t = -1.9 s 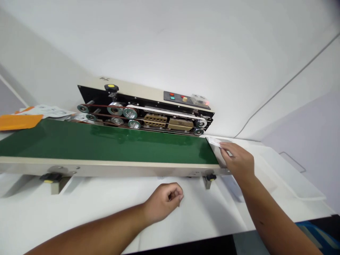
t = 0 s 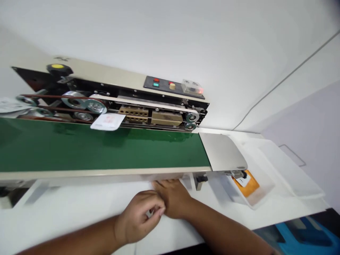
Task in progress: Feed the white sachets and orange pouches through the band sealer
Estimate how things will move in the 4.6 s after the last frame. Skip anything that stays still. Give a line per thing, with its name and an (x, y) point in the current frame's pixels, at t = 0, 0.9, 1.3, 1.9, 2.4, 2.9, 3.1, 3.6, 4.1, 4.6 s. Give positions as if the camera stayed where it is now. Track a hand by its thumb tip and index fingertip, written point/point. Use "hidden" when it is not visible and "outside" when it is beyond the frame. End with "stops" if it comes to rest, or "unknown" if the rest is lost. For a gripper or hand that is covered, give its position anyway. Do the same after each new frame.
left hand: (162, 207)/(163, 215) (165, 212)/(163, 200) (160, 202)/(159, 183) (164, 207)/(164, 191) (163, 212)/(160, 195) (161, 213)/(155, 199) (158, 208)/(158, 198) (156, 206)/(157, 199) (154, 199)/(154, 196) (156, 196)/(158, 179)
right hand: (154, 208)/(152, 185) (169, 198)/(165, 194) (169, 197)/(164, 188) (169, 205)/(164, 192) (170, 207)/(166, 197) (171, 215)/(170, 208) (198, 200)/(192, 191) (215, 139)/(215, 135) (210, 139)/(213, 127) (160, 202)/(157, 203)

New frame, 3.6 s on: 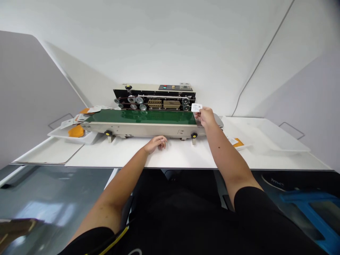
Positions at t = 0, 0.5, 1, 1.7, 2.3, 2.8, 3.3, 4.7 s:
white sachet: (197, 108) (131, 107) stops
white sachet: hidden hidden (166, 144) (168, 147) (168, 141) (168, 144) (167, 148) (108, 110)
left hand: (165, 139)/(166, 142) (164, 139)/(165, 142) (167, 146)/(168, 139) (169, 149)/(171, 143) (166, 141)/(166, 135) (165, 140)/(165, 139) (166, 142)/(160, 140) (167, 146)/(167, 139)
right hand: (197, 110)/(196, 108) (191, 108)/(194, 103) (168, 145)/(167, 147) (170, 143)/(169, 144) (169, 142)/(168, 140) (170, 144)/(168, 136) (169, 146)/(166, 144) (177, 126)/(175, 122)

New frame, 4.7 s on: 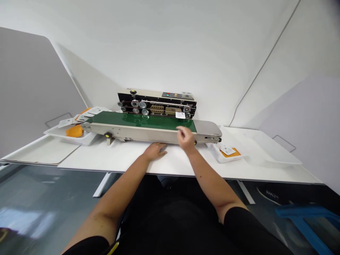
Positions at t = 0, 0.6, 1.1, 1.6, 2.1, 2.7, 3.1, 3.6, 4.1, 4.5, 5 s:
orange pouch: hidden hidden hidden hidden (168, 146) (166, 141) (171, 142) (171, 144) (175, 151) (202, 116) (192, 115)
left hand: (166, 152)/(167, 145) (168, 157)/(170, 149) (167, 156)/(170, 151) (167, 152)/(169, 152) (161, 143)/(162, 142) (156, 139)/(156, 136) (160, 141)/(159, 137) (162, 142)/(160, 139) (164, 146)/(162, 144) (163, 146)/(162, 145) (163, 147)/(162, 147)
right hand: (179, 132)/(177, 128) (168, 152)/(164, 152) (169, 151)/(165, 151) (168, 151)/(166, 150) (168, 148)/(170, 149) (167, 149)/(167, 144) (168, 148)/(167, 144) (170, 146)/(169, 143) (174, 148)/(171, 144) (204, 118)/(206, 115) (196, 115)/(198, 116)

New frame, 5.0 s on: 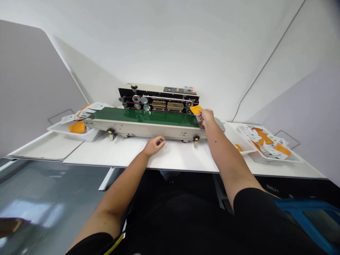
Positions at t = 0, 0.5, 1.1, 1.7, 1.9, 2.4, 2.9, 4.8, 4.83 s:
orange pouch: (196, 110) (189, 110) (174, 106) (174, 106) (174, 106) (174, 106) (174, 106) hidden hidden
white sachet: hidden hidden hidden (171, 144) (173, 145) (174, 142) (175, 141) (190, 111) (190, 110)
left hand: (165, 142)/(164, 143) (165, 144)/(164, 144) (166, 148)/(164, 141) (166, 148)/(169, 143) (169, 149)/(169, 142) (164, 139)/(165, 138) (165, 141)/(163, 137) (167, 149)/(168, 144) (167, 149)/(169, 144)
right hand: (199, 110)/(200, 110) (190, 107)/(191, 110) (172, 143)/(171, 145) (171, 147)/(170, 149) (169, 148)/(169, 149) (172, 144)/(172, 138) (173, 143)/(174, 138) (192, 110)/(194, 111) (192, 110)/(194, 111)

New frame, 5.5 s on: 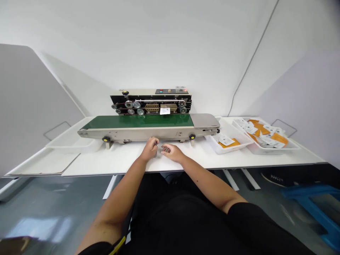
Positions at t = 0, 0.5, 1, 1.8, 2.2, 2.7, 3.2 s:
white sachet: (160, 149) (164, 149) (164, 153) (185, 109) (156, 112) stops
left hand: (155, 147)/(159, 145) (160, 144)/(162, 141) (161, 144)/(160, 144) stops
right hand: (162, 153)/(161, 148) (165, 149)/(163, 149) (165, 151)/(165, 151) (188, 112)/(190, 110) (186, 109)/(188, 108) (223, 124)/(225, 121) (215, 137)/(216, 134)

